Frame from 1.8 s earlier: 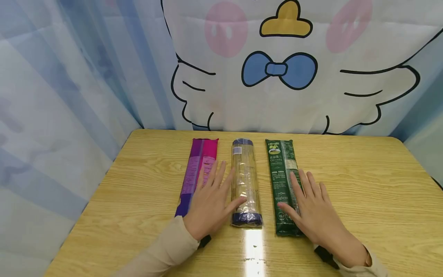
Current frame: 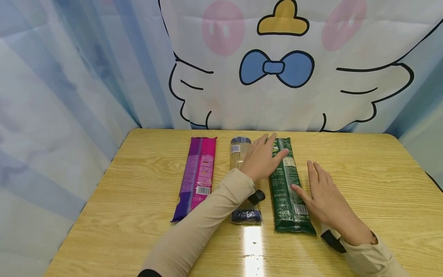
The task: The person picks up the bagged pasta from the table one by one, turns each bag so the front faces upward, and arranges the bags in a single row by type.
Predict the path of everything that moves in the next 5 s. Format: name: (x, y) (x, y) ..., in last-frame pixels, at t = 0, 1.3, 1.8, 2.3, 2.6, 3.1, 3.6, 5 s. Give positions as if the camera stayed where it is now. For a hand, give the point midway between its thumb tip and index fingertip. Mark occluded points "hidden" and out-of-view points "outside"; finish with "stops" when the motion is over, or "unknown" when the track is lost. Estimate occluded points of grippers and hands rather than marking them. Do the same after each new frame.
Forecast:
green Olivoilà spaghetti bag: (286, 183) (286, 183) (286, 183) (285, 183) (286, 183) (288, 181) (290, 179) (292, 175)
left hand: (283, 141) (274, 143) (272, 146) (271, 147) (271, 147) (273, 143) (274, 140) (278, 136)
right hand: (300, 172) (293, 179) (293, 182) (294, 182) (294, 181) (297, 179) (299, 176) (295, 176)

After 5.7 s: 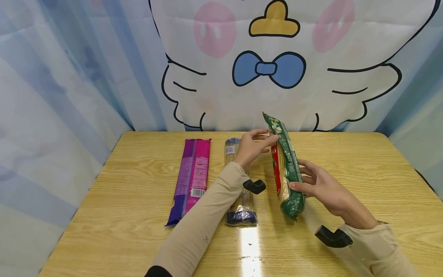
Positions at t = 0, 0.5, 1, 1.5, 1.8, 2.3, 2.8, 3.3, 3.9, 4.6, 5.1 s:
green Olivoilà spaghetti bag: (285, 168) (284, 166) (281, 164) (282, 161) (286, 160) (289, 160) (291, 160) (294, 158) (293, 156) (291, 162) (289, 165)
left hand: (273, 134) (275, 142) (273, 140) (271, 139) (273, 137) (276, 138) (276, 136) (277, 135) (277, 143) stops
right hand: (291, 169) (292, 167) (292, 164) (295, 156) (291, 160) (291, 166) (295, 163) (298, 160) (299, 158) (297, 161) (297, 161)

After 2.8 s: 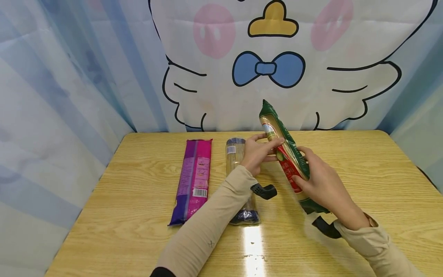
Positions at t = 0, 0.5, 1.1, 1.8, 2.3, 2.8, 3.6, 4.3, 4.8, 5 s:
green Olivoilà spaghetti bag: (291, 159) (294, 157) (294, 155) (291, 161) (290, 164) (292, 166) (295, 168) (298, 173) stops
left hand: (277, 136) (278, 134) (277, 142) (279, 145) (278, 144) (278, 147) (281, 151) stops
right hand: (296, 162) (298, 159) (299, 157) (298, 159) (297, 160) (299, 160) (301, 164) (304, 168) (309, 171) (311, 166)

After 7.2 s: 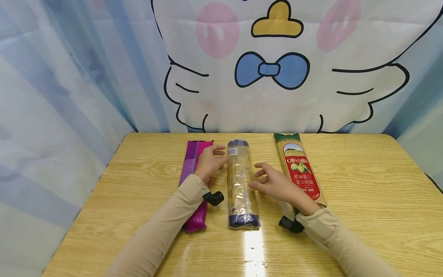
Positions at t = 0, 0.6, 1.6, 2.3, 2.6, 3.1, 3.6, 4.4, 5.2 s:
clear and blue La Sicilia spaghetti bag: (242, 182) (241, 182) (243, 181) (247, 175) (247, 174) (247, 171) (246, 167) (249, 167) (251, 162)
left hand: (230, 153) (232, 159) (234, 157) (237, 147) (238, 145) (237, 143) (236, 143) (239, 144) (241, 140)
right hand: (253, 173) (248, 181) (247, 177) (246, 174) (248, 174) (249, 170) (250, 166) (249, 167) (252, 164)

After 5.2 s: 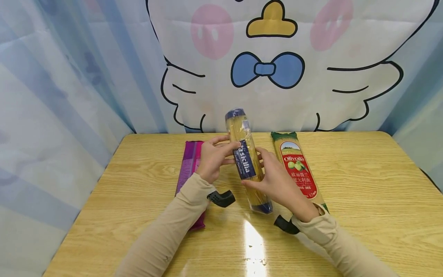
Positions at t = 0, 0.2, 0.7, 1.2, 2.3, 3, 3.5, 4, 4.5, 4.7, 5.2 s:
clear and blue La Sicilia spaghetti bag: (248, 162) (248, 162) (247, 160) (248, 158) (245, 160) (248, 161) (250, 165) (249, 169) (249, 172) stops
left hand: (238, 140) (238, 140) (238, 139) (237, 139) (238, 143) (242, 144) (242, 148) (240, 152) stops
right hand: (249, 164) (250, 163) (251, 163) (253, 160) (253, 160) (256, 161) (257, 164) (255, 168) (254, 170) (254, 170) (259, 169)

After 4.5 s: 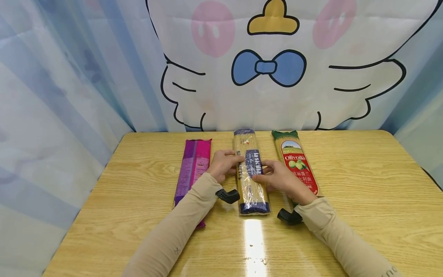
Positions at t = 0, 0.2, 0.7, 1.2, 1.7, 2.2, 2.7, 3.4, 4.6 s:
left hand: (241, 154) (241, 155) (241, 152) (230, 148) (213, 147) (197, 147) (185, 152) (186, 163) (187, 158)
right hand: (254, 170) (255, 170) (260, 169) (253, 165) (235, 166) (222, 168) (210, 174) (203, 182) (209, 174)

